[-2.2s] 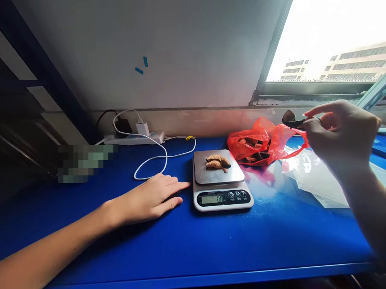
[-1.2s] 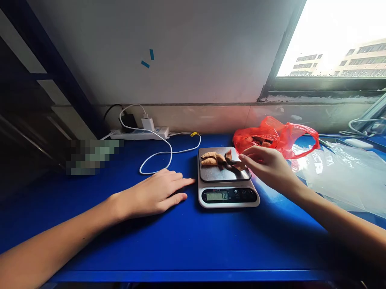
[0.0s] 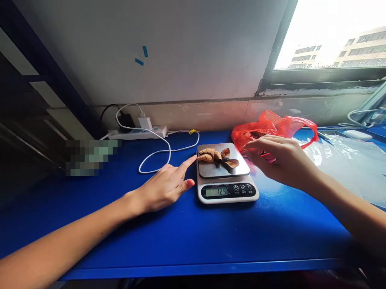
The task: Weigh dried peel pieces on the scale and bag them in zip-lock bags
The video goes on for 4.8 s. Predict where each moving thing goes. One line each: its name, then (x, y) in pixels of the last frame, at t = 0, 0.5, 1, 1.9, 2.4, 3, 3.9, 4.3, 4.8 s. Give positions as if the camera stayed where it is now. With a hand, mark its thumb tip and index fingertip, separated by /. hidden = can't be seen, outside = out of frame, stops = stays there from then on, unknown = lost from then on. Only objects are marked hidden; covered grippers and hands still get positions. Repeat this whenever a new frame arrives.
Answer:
dark lobed dried peel piece: (229, 159) (233, 158) (294, 110) hidden hidden hidden hidden hidden hidden
brown dried peel piece: hidden hidden hidden hidden hidden (278, 120) (231, 153) stops
left hand: (197, 181)/(197, 158) (193, 180)/(195, 158) (188, 186)/(194, 164) (186, 187)/(193, 173) (184, 188)/(190, 173) (183, 187)/(191, 174) (184, 187)/(192, 175) stops
right hand: (247, 154)/(245, 157) (235, 164)/(229, 159) (302, 114)/(298, 112) (255, 141)/(248, 143) (253, 133)/(250, 134) (279, 122)/(283, 117) (233, 148)/(240, 143) (269, 132)/(267, 134) (254, 148)/(250, 151)

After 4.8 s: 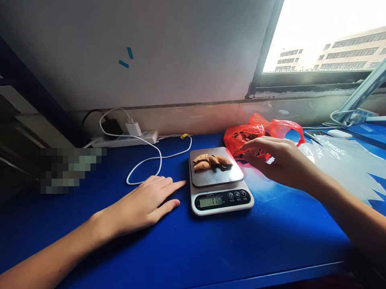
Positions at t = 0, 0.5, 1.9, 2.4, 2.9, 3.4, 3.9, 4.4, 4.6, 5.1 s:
large tan dried peel piece: hidden hidden hidden hidden hidden hidden hidden (283, 129) (281, 128) (224, 173)

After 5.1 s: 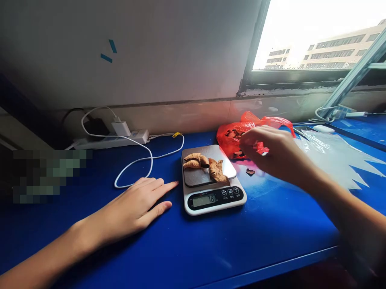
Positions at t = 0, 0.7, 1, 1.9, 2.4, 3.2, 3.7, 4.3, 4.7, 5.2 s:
large tan dried peel piece: (217, 171) (218, 165) (218, 166) (218, 168) (268, 135) hidden hidden hidden hidden hidden
small pale dried peel piece: hidden hidden hidden hidden hidden hidden hidden hidden (243, 167) (221, 165)
right hand: (244, 146)/(244, 153) (226, 175)/(218, 170) (236, 161)/(231, 157) (220, 180)/(211, 150) (258, 138)/(269, 132) (257, 143)/(257, 148) (260, 144)/(257, 148) (256, 142)/(257, 146) (240, 163)/(241, 169) (229, 161)/(224, 160)

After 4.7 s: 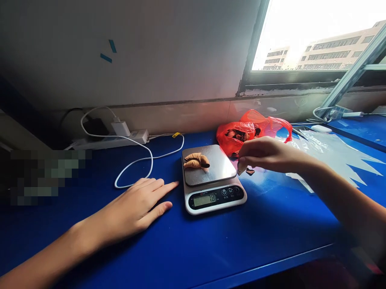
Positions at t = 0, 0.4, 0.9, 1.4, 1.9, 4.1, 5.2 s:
small pale dried peel piece: (242, 166) (221, 164) stops
tiny dark peel scrap: (250, 172) (250, 172) (250, 172) (244, 162) (238, 152) hidden hidden
left hand: (169, 201)/(178, 186) (169, 201)/(179, 185) (169, 200)/(179, 185) (169, 200)/(179, 185) (170, 200)/(179, 185) (230, 234)/(239, 213) (215, 223)/(228, 211)
right hand: (240, 162)/(240, 169) (229, 160)/(224, 160) (252, 172)/(249, 170) (248, 164)/(242, 171) (258, 151)/(253, 156) unknown

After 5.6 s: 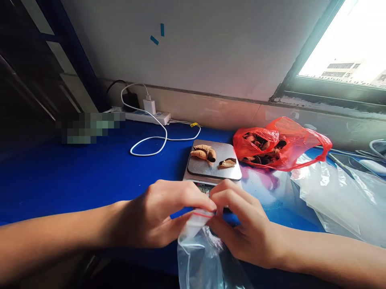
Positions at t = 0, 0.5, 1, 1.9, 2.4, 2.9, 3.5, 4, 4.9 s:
clear zip-lock bag: (206, 257) (150, 225) (166, 182) (164, 181) (162, 182) (151, 199) (177, 204) (175, 188) (162, 208)
left hand: (199, 222)/(216, 218) (168, 148)/(188, 142) (198, 244)/(170, 262) (190, 221)/(167, 228) (185, 218)/(161, 233) unknown
right hand: (207, 217)/(210, 222) (213, 177)/(224, 187) (194, 201)/(203, 208) (195, 217)/(197, 223) (202, 207)/(210, 210) (187, 260)/(178, 233) (188, 222)/(194, 174) (196, 195)/(195, 186) outside/(152, 236)

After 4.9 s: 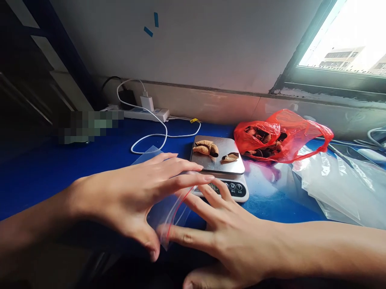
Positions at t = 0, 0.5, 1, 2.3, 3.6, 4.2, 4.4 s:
curled orange dried peel pieces: (206, 148) (206, 148) (206, 148) (187, 159) (150, 201) (169, 184) (169, 188)
small pale dried peel piece: (230, 157) (230, 157) (229, 164) hidden (127, 220) (155, 201) (153, 205)
clear zip-lock bag: (168, 205) (171, 166) (172, 163) (171, 165) (156, 200) (174, 176) (173, 180)
left hand: (158, 257)/(217, 183) (177, 194)/(197, 135) (181, 184)/(194, 136) (184, 186)/(191, 131) (173, 134)/(177, 147) (166, 132)/(163, 136) (167, 135)/(165, 139)
right hand: outside/(160, 232) (224, 159)/(222, 159) (233, 164)/(232, 168) (188, 170)/(189, 161) (190, 155)/(191, 162) (199, 136)/(204, 136) (200, 142)/(199, 137)

